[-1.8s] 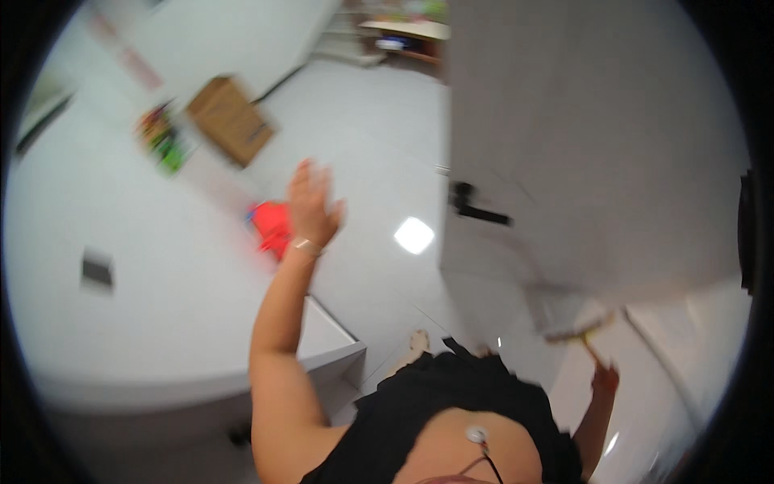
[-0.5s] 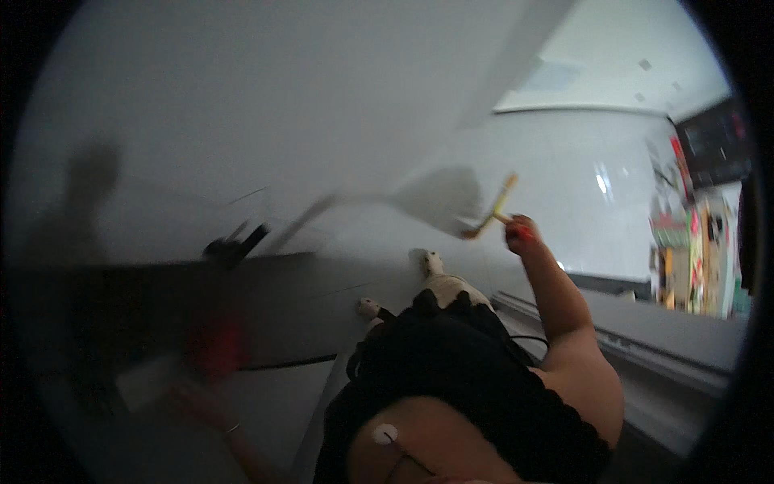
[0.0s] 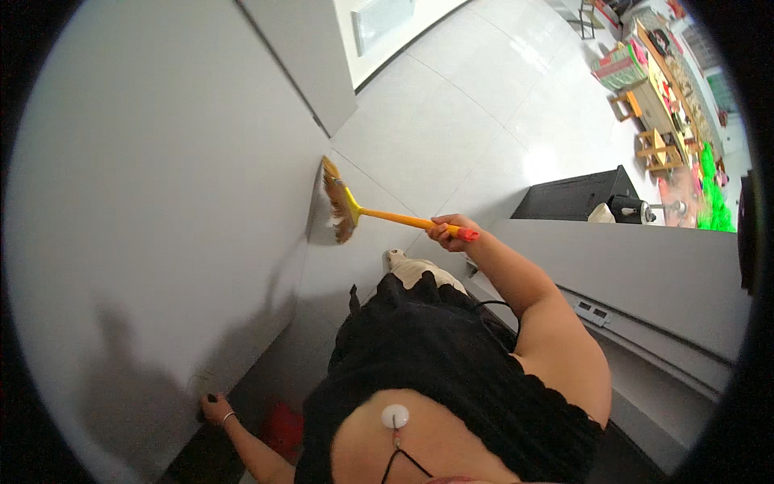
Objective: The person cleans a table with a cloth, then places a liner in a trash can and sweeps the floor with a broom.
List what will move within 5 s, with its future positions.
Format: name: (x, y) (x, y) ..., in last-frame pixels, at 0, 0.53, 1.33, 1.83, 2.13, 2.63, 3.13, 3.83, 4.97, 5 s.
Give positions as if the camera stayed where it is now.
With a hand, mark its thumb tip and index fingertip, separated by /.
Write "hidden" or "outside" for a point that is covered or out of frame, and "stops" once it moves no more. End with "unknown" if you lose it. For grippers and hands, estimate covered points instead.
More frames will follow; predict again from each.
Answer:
straw broom with orange handle: (373, 214) (481, 119) (435, 66) (543, 31) (554, 47) (533, 107) (556, 14) (590, 83) (620, 57) (623, 61)
gray door with black handle: (163, 230) (171, 213) (233, 55) (645, 183) stops
left hand: (216, 392)/(203, 392) (242, 400)/(246, 408) (335, 192)/(331, 201) (371, 97)/(363, 105) (373, 56)/(364, 61) (396, 8)/(390, 11) outside outside outside outside
right hand: (434, 216)/(430, 224) (480, 161)/(485, 162) (483, 74)/(481, 77) (532, 56)/(533, 59) (564, 80)/(563, 83) (539, 107)/(539, 109) (550, 20)/(547, 20) (584, 80)/(586, 81) (616, 61)/(616, 63) (618, 63)/(618, 66)

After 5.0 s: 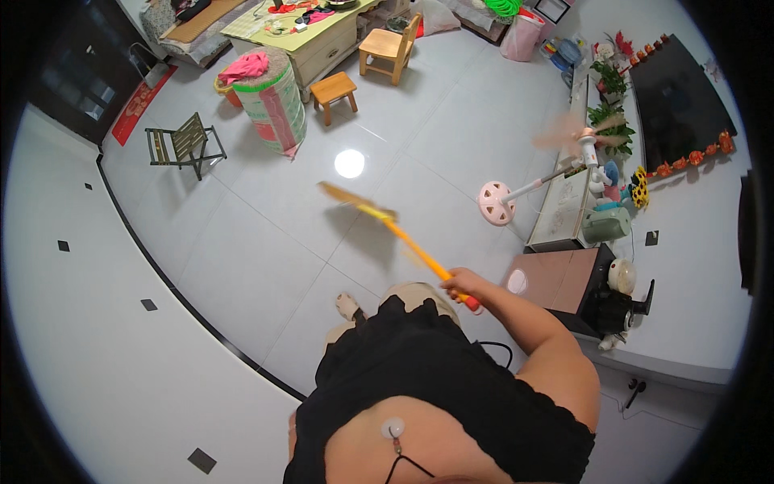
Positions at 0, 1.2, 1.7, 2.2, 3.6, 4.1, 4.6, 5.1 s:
straw broom with orange handle: (399, 232) (312, 140) (475, 124) (394, 115) (169, 185) (248, 257) (269, 303) (218, 323)
left hand: (306, 402)/(306, 402) (275, 300)/(273, 304) (240, 220)/(241, 225) (292, 229)/(290, 237) (332, 257)/(341, 257) (363, 232)/(371, 232) (447, 238)/(449, 234) (419, 245)/(420, 241)
right hand: (441, 284)/(444, 284) (375, 166)/(381, 166) (483, 162)/(487, 164) (372, 141)/(374, 143) (201, 156)/(203, 162) (246, 206)/(255, 205) (242, 270)/(242, 266) (254, 292)/(260, 293)

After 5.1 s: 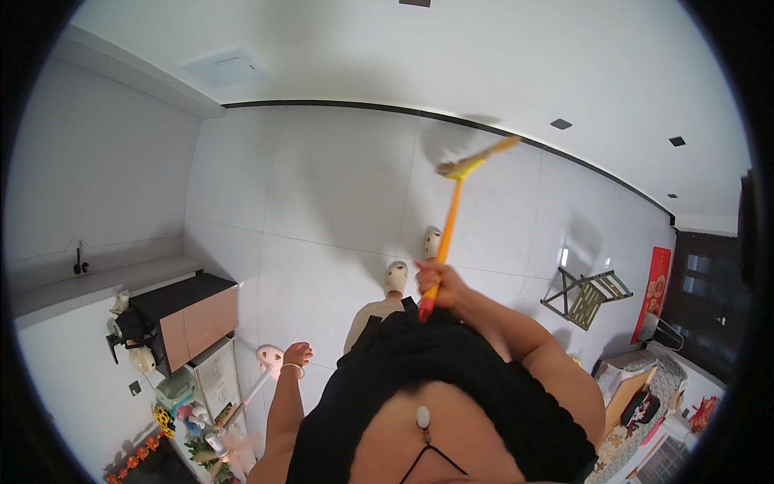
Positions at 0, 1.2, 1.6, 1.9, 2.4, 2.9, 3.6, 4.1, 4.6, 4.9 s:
straw broom with orange handle: (456, 200) (559, 176) (578, 207) (466, 239) (505, 246) (615, 262) (535, 319) (618, 283) (662, 302) (670, 304)
left hand: (307, 344)/(309, 346) (329, 297)/(326, 294) (330, 327)/(330, 327) (316, 336)/(315, 339) (363, 363)/(361, 359) (384, 354)/(381, 352) (388, 344)/(387, 342) (537, 320)/(529, 313) (594, 290)/(591, 281) (603, 279)/(602, 271)
right hand: (425, 263)/(418, 264) (577, 210)/(573, 209) (547, 250)/(543, 247) (487, 302)/(479, 303) (538, 284)/(534, 284) (592, 298)/(592, 298) (547, 345)/(547, 347) (590, 319)/(591, 314) (634, 359)/(634, 346) (643, 360)/(644, 351)

